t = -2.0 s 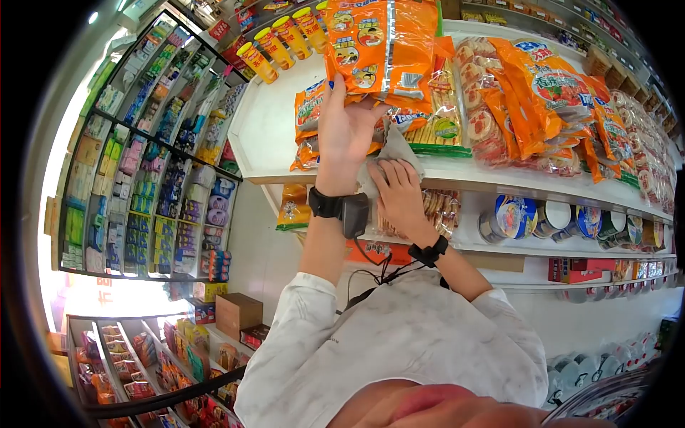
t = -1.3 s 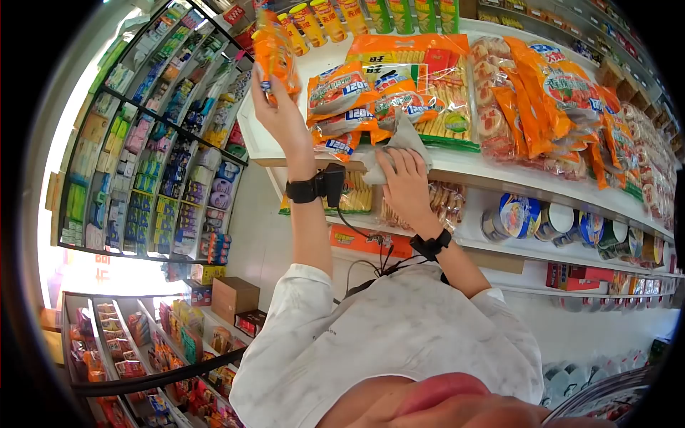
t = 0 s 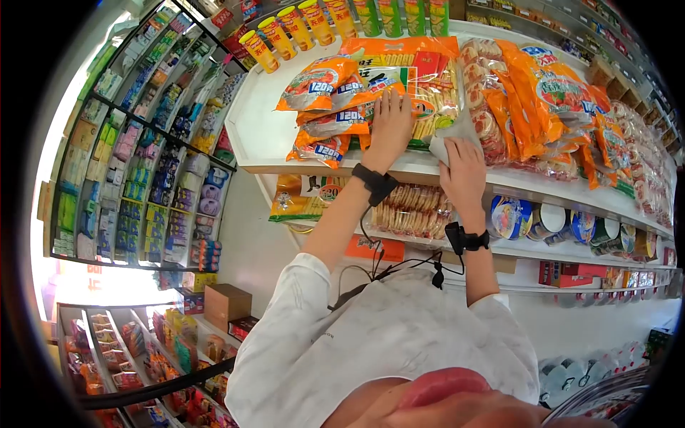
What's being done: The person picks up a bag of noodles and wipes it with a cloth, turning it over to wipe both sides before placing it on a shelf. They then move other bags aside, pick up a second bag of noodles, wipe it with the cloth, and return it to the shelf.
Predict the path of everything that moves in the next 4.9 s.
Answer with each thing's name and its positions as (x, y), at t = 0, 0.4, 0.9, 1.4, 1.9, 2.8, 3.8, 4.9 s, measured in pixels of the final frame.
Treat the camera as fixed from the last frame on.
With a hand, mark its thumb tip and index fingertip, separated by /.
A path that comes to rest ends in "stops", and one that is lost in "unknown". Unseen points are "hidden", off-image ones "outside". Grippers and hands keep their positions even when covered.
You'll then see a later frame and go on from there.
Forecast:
grey cloth: (454, 137) (451, 136) (452, 137) (486, 134) (444, 120) (457, 145) stops
orange noodle bag: (381, 109) (412, 92) (398, 89) (424, 99) (419, 96) stops
orange noodle bag: (550, 86) (550, 86) (550, 86) (550, 86) (550, 86) (550, 86) (597, 70) (329, 399)
left hand: (409, 112)/(406, 92) (356, 85)/(367, 76) (345, 93)/(350, 83) (437, 134)/(440, 119) (359, 202)/(362, 192) (364, 318)/(364, 314) (517, 267)/(512, 267) outside
right hand: (445, 161)/(447, 141) (443, 162)/(446, 141) (444, 162)/(446, 141) (494, 143)/(488, 133) (429, 138)/(436, 119) (523, 261)/(532, 244) (633, 122)/(632, 107) (371, 424)/(357, 410)

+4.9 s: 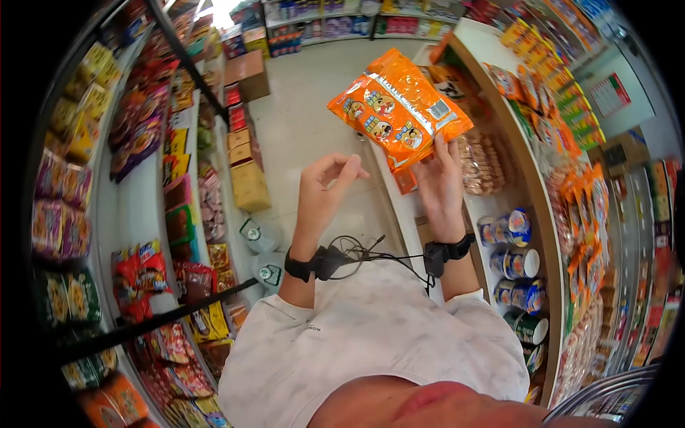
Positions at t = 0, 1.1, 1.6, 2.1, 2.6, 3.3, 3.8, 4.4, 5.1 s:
orange noodle bag: (399, 110) (178, 172) (142, 195) (130, 185) (127, 185) (123, 193) stops
left hand: (355, 162)/(360, 167) (177, 181)/(178, 173) (136, 198)/(136, 198) (129, 191)/(127, 195) (136, 187)/(116, 205) (138, 173)/(128, 181) (194, 129)/(195, 124) (487, 125)/(488, 126) (601, 187)/(601, 195)
right hand: (443, 136)/(439, 124) (213, 162)/(191, 141) (154, 169)/(161, 175) (145, 161)/(147, 155) (145, 139)/(142, 144) (190, 103)/(189, 108) (370, 80)/(370, 93) (595, 199)/(616, 199) (597, 222)/(607, 214)

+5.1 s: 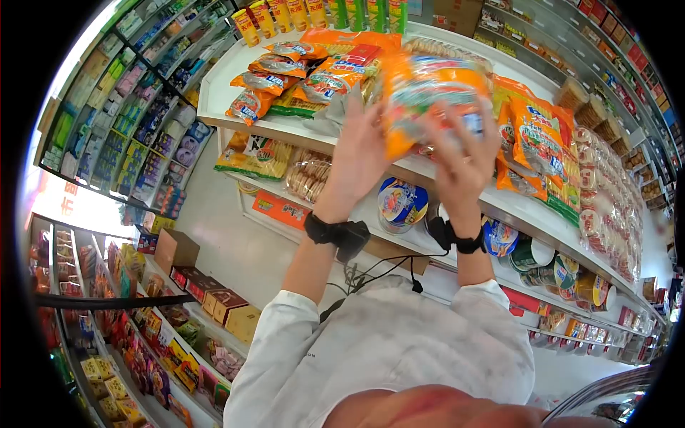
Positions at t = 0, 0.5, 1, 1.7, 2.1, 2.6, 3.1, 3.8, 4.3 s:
orange noodle bag: (433, 102) (286, 164) (227, 260) (191, 357) (184, 391) (159, 374) (177, 411) outside (196, 427)
orange noodle bag: hidden (417, 93) (433, 66) (182, 357) (175, 384) (149, 352) (161, 393) (159, 403) (149, 393)
left hand: (370, 103)/(401, 96) (278, 196)/(256, 168) (214, 276)/(206, 258) (177, 364)/(179, 348) (174, 391)/(175, 380) (155, 370)/(160, 368) (178, 409)/(181, 406) outside (196, 414)/(194, 424)
right hand: (439, 138)/(433, 117) (417, 122)/(421, 80) (469, 108)/(469, 94) (212, 353)/(195, 358) (178, 372)/(168, 356) (151, 340)/(152, 337) (162, 383)/(162, 381) (159, 396)/(158, 394) (151, 386)/(150, 385)

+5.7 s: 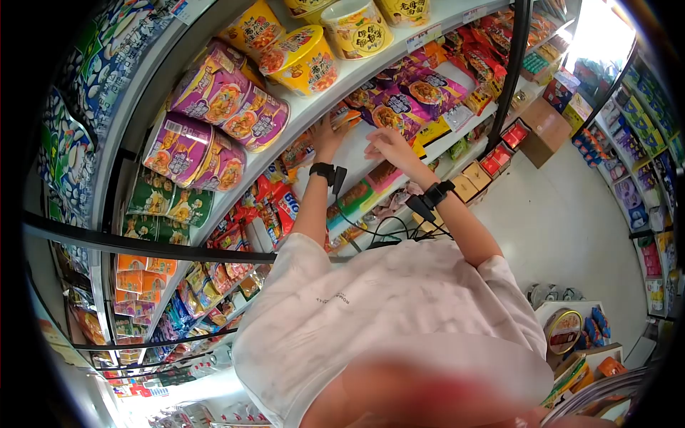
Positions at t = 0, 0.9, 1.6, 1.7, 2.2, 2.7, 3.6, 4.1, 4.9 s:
orange noodle bag: (340, 121) (332, 135) (325, 144) (325, 143) (332, 129) (332, 129) hidden hidden hidden
left hand: (345, 126)/(326, 109) (304, 190)/(297, 181) (295, 232)/(296, 223) (296, 232)/(296, 224) (302, 233)/(338, 206) (423, 314)/(467, 291) (482, 340)/(475, 345) outside outside
right hand: (373, 140)/(368, 139) (330, 149)/(329, 134) (324, 151)/(323, 136) (327, 154)/(325, 138) (527, 220)/(463, 194) (603, 377)/(610, 349) outside unknown

